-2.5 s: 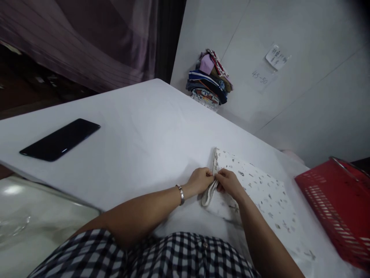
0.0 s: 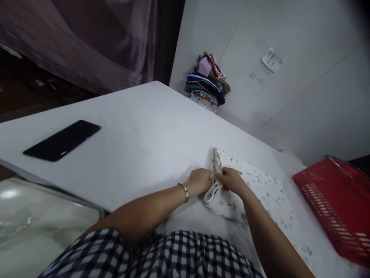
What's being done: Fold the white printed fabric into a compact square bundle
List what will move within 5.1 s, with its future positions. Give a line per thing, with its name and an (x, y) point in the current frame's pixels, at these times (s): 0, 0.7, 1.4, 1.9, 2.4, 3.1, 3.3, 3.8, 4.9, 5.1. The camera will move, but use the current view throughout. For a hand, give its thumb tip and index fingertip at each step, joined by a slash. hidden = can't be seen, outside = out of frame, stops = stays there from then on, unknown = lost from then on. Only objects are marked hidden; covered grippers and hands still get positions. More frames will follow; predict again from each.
white printed fabric: (251, 192) (248, 190) (251, 191) (246, 191) (250, 191) (258, 196) (259, 198) (259, 198) (253, 196) (253, 196)
left hand: (209, 179)/(208, 180) (217, 172)/(211, 177) (219, 178)/(210, 177) (210, 178)/(209, 177) (213, 178)/(210, 177) (211, 205)/(210, 203) (211, 207)/(209, 211) (210, 212)/(211, 218) (213, 212)/(209, 217) (216, 208)/(208, 215)
right hand: (219, 176)/(222, 179) (216, 174)/(215, 179) (222, 187)/(212, 179) (266, 206)/(266, 198) (284, 212)/(282, 206) (221, 204)/(213, 201) (222, 204)/(215, 204) (222, 203)/(215, 205) (219, 175)/(209, 166) (219, 174)/(210, 171)

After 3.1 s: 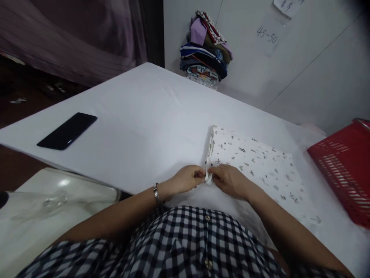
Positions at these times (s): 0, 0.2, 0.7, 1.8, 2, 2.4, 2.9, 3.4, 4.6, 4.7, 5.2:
left hand: (205, 179)/(205, 178) (205, 182)/(204, 185) (205, 186)/(206, 191) (207, 186)/(205, 190) (210, 182)/(204, 188) (208, 178)/(203, 189) (208, 175)/(205, 183) (206, 177)/(202, 185) (208, 146)/(208, 150) (208, 146)/(208, 149) (210, 139)/(209, 144)
right hand: (216, 178)/(209, 176) (217, 178)/(211, 178) (216, 177)/(209, 179) (216, 152)/(206, 145) (216, 151)/(208, 149) (215, 150)/(216, 151) (209, 163)/(215, 167) (210, 162)/(212, 164) (213, 147)/(213, 148) (212, 145)/(212, 147) (214, 139)/(213, 139)

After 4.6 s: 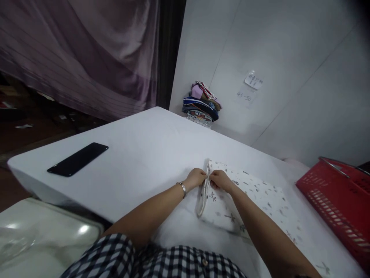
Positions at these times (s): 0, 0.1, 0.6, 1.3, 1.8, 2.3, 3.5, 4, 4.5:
white printed fabric: (246, 203) (246, 203) (246, 201) (246, 201) (241, 199) (238, 201) (233, 199) (213, 184) (210, 180)
left hand: (206, 177)/(206, 181) (206, 178)/(206, 181) (208, 171)/(207, 175) (206, 170)/(206, 172) (213, 162)/(213, 160) (211, 160)/(212, 160) (211, 158)/(211, 159) (191, 144)/(190, 145) (190, 145)/(189, 146)
right hand: (210, 178)/(211, 180) (210, 177)/(210, 178) (212, 171)/(211, 171) (212, 170)/(213, 162) (245, 173)/(241, 170) (247, 173)/(244, 172) (275, 189)/(279, 189) (253, 173)/(254, 172) (250, 174)/(247, 174)

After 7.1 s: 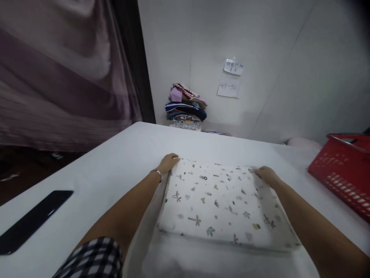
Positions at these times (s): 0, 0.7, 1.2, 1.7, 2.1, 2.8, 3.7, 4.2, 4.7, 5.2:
white printed fabric: (219, 199) (223, 198) (226, 210) (229, 212) (225, 198) (226, 202) (225, 207) (221, 201) stops
left hand: (179, 158)/(179, 158) (176, 165)/(175, 164) (167, 229)/(162, 223) (170, 226)/(162, 233) (165, 222)/(167, 224) (166, 220)/(164, 232) (170, 204)/(167, 210) (177, 196)/(179, 186) (184, 194)/(183, 182) (196, 177)/(190, 166)

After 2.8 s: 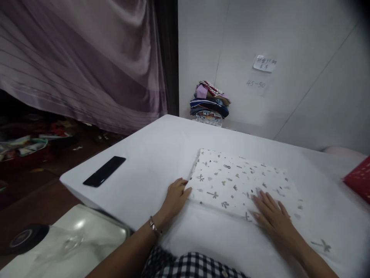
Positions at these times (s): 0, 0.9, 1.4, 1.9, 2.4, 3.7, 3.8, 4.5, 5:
white printed fabric: (243, 185) (242, 185) (239, 180) (239, 180) (239, 180) (234, 180) stops
left hand: (190, 189)/(188, 198) (194, 179)/(190, 183) (200, 174)/(201, 167) (204, 174)/(204, 166) (215, 163)/(211, 154) (204, 146)/(203, 147) (204, 146)/(204, 147) (215, 159)/(212, 150) (216, 182)/(221, 169)
right hand: (255, 214)/(252, 196) (200, 195)/(199, 179) (200, 188)/(202, 174) (257, 181)/(260, 173) unknown

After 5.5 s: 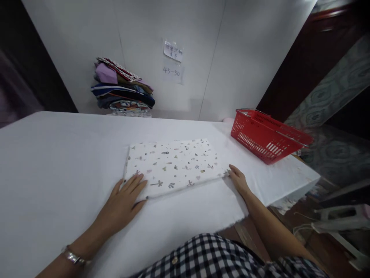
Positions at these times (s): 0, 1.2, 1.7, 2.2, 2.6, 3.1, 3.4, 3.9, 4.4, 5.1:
white printed fabric: (173, 164) (183, 166) (182, 164) (183, 165) (183, 166) (178, 168) (177, 166) (178, 166) (181, 168) (184, 166)
left hand: (143, 200)/(148, 182) (132, 200)/(127, 209) (127, 200)/(124, 213) (128, 198)/(128, 210) (123, 199)/(128, 206) (122, 198)/(125, 207) (124, 196)/(120, 198) (130, 188)/(126, 195) (131, 190)/(125, 198) (131, 192)/(127, 201)

